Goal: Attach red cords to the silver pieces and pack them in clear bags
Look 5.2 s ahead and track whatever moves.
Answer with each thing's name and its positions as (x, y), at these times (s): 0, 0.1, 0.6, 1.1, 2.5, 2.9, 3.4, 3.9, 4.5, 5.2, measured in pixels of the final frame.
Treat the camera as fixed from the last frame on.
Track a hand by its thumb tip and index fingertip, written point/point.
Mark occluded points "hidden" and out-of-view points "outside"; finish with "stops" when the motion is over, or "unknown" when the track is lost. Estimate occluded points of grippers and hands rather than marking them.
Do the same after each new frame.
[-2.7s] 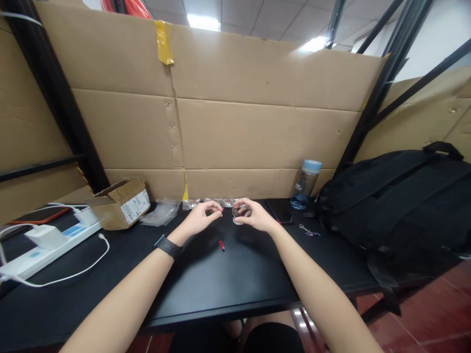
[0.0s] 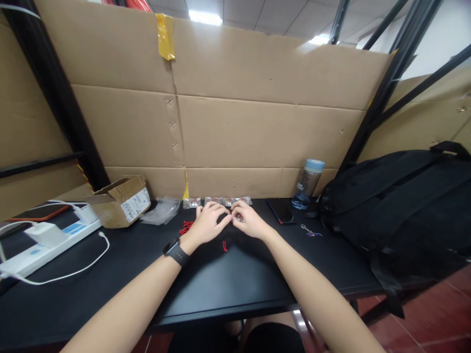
round silver piece: (236, 222) (236, 222) (226, 221) (217, 220) (228, 212) (226, 215) (235, 207) stops
round silver piece: (235, 216) (236, 215) (238, 216) hidden (230, 211) (229, 213) (238, 207) stops
red cord loop: hidden hidden (234, 219) (226, 217) (226, 209) hidden hidden hidden hidden hidden
left hand: (230, 217)/(229, 217) (229, 220)/(229, 220) (233, 224)/(234, 223) (226, 220)/(227, 222) (227, 210)/(226, 212) (224, 211)/(224, 212) (165, 206)/(169, 198) (165, 197)/(162, 202) (165, 201)/(162, 199) (163, 191)/(158, 185)
right hand: (233, 219)/(233, 221) (235, 217)/(235, 220) (236, 217)/(236, 220) (240, 215)/(236, 207) (229, 209)/(231, 211) (229, 213)/(226, 205) (239, 205)/(237, 199) (241, 200)/(241, 199) (239, 204)/(239, 199) (238, 204)/(239, 199)

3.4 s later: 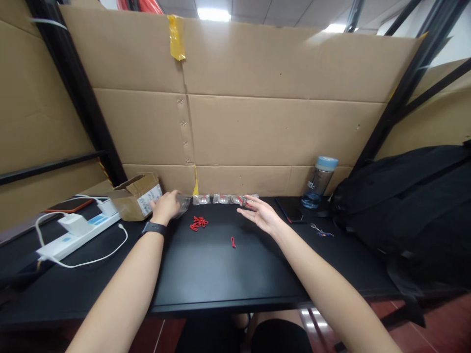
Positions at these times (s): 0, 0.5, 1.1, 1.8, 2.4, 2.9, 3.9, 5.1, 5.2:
round silver piece: (244, 204) (247, 203) (246, 204) (246, 203) (255, 202) (250, 220) (238, 222) (238, 217) (238, 217)
round silver piece: (247, 204) (249, 203) (248, 204) (248, 204) (258, 202) (252, 220) (240, 222) (240, 217) (240, 217)
small clear plastic bag: (180, 204) (179, 204) (179, 204) (177, 203) (237, 216) (238, 216) (239, 222) (238, 214) (238, 215)
left hand: (177, 201)/(181, 194) (177, 193)/(174, 198) (177, 197)/(174, 195) (175, 187)/(170, 181) (242, 226)/(242, 230) (241, 234)/(247, 231) (238, 236)/(244, 234) (229, 217)/(232, 206) (229, 218)/(234, 208)
right hand: (248, 203)/(246, 196) (250, 198)/(249, 196) (247, 201)/(248, 197) (247, 202)/(247, 196) (251, 207)/(251, 198) (252, 228)/(251, 221) (242, 216)/(245, 211) (249, 218)/(242, 209) (249, 217)/(241, 209)

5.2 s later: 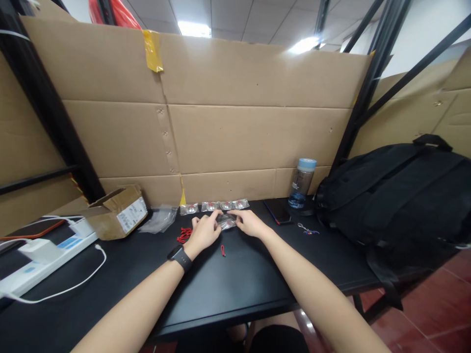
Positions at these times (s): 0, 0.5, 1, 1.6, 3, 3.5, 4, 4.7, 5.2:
round silver piece: (227, 224) (228, 225) (226, 221) (226, 214) hidden hidden hidden hidden hidden
round silver piece: (229, 224) (229, 225) (227, 221) (228, 214) hidden hidden hidden hidden hidden
round silver piece: (252, 222) (252, 222) (252, 222) (252, 222) (252, 222) (252, 221) (252, 220) (246, 225) (239, 216)
red cord loop: (222, 250) (222, 250) (222, 250) (222, 250) (222, 250) (222, 250) (225, 250) (206, 231) (216, 223)
small clear plastic bag: (227, 222) (228, 224) (226, 221) (226, 214) (192, 206) (188, 208) stops
left hand: (218, 226)/(222, 215) (218, 227)/(219, 222) (226, 227)/(226, 222) (221, 218)/(221, 211) (190, 209)/(192, 208) (191, 215)/(194, 211) (225, 255)/(226, 253) (205, 231)/(207, 233) (211, 228)/(213, 231)
right hand: (239, 223)/(230, 215) (237, 230)/(227, 225) (231, 220)/(229, 222) (226, 222)/(227, 215) (242, 209)/(241, 202) (246, 220)/(243, 214) (255, 227)/(248, 219) (250, 233)/(242, 224) (243, 226)/(236, 212)

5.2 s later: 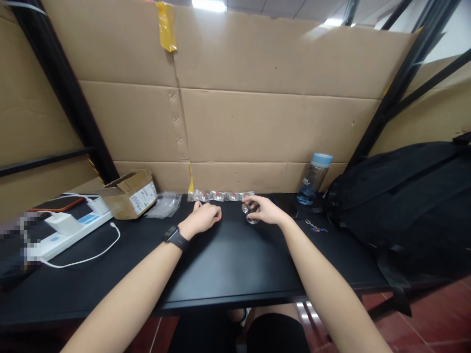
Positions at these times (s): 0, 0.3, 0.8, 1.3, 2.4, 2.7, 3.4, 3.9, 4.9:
round silver piece: (247, 208) (238, 203) (233, 201) (233, 201) (236, 208) (236, 208) (236, 209) (237, 208) (234, 203)
red cord loop: (223, 212) (230, 207) (228, 202) (230, 203) hidden hidden hidden hidden (232, 201)
left hand: (218, 217)/(219, 220) (230, 208)/(228, 210) (230, 202)/(230, 202) (229, 202)/(230, 204) (233, 208)/(233, 209) (232, 208)/(232, 209) (232, 208)/(232, 210) (232, 208)/(233, 210) (232, 206)/(233, 205)
right hand: (249, 217)/(243, 203) (238, 214)/(236, 196) (233, 214)/(233, 195) (231, 213)/(233, 196) (238, 212)/(233, 213) (233, 213)/(233, 214) (237, 212)/(234, 212) (237, 212)/(236, 213) (231, 214)/(236, 205)

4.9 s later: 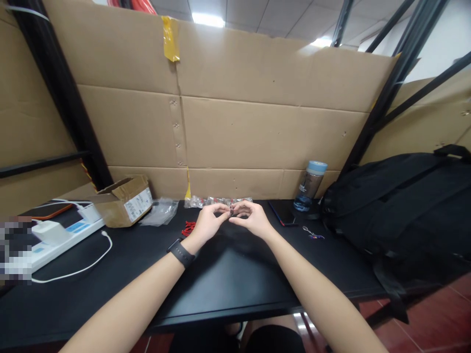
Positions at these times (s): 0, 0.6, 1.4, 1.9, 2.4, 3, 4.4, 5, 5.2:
round silver piece: (233, 210) (232, 212) (233, 213) (234, 213) (239, 217) (234, 229) stops
red cord loop: (231, 208) (231, 210) (230, 212) (232, 217) (234, 222) hidden (237, 229) stops
red cord loop: hidden hidden hidden hidden hidden hidden (213, 220) (224, 216) (226, 215)
left hand: (231, 213)/(232, 211) (228, 212)/(229, 213) (229, 213)/(228, 217) (232, 217)/(234, 211) (232, 226)/(233, 223) (203, 209)/(212, 206) (211, 220)/(210, 221) (225, 219)/(225, 217) (227, 216)/(226, 216)
right hand: (230, 222)/(235, 212) (230, 224)/(234, 214) (235, 216)/(233, 217) (235, 219)/(235, 220) (237, 218)/(237, 220) (236, 224)/(237, 226) (251, 231)/(245, 221) (255, 230)/(246, 220) (249, 225)/(242, 214)

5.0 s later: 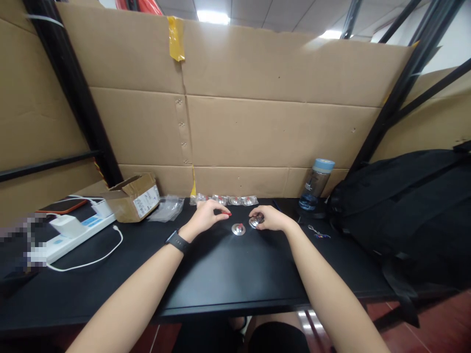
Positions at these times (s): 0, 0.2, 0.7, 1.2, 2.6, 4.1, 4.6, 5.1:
round silver piece: (238, 229) (238, 229) (238, 229) (238, 229) (238, 229) (235, 214) (240, 211) (242, 209)
round silver piece: (255, 222) (252, 215) (235, 208) (234, 206) (226, 223) (233, 213) (238, 210) (241, 208)
red cord loop: (241, 227) (241, 227) hidden hidden hidden hidden (233, 213) (236, 212)
right hand: (260, 228)/(250, 218) (254, 223)/(246, 212) (233, 219)/(234, 203) (235, 212)/(236, 213) (241, 230)/(237, 228) (232, 219)/(232, 207) (236, 217)/(235, 205) (238, 215)/(237, 204)

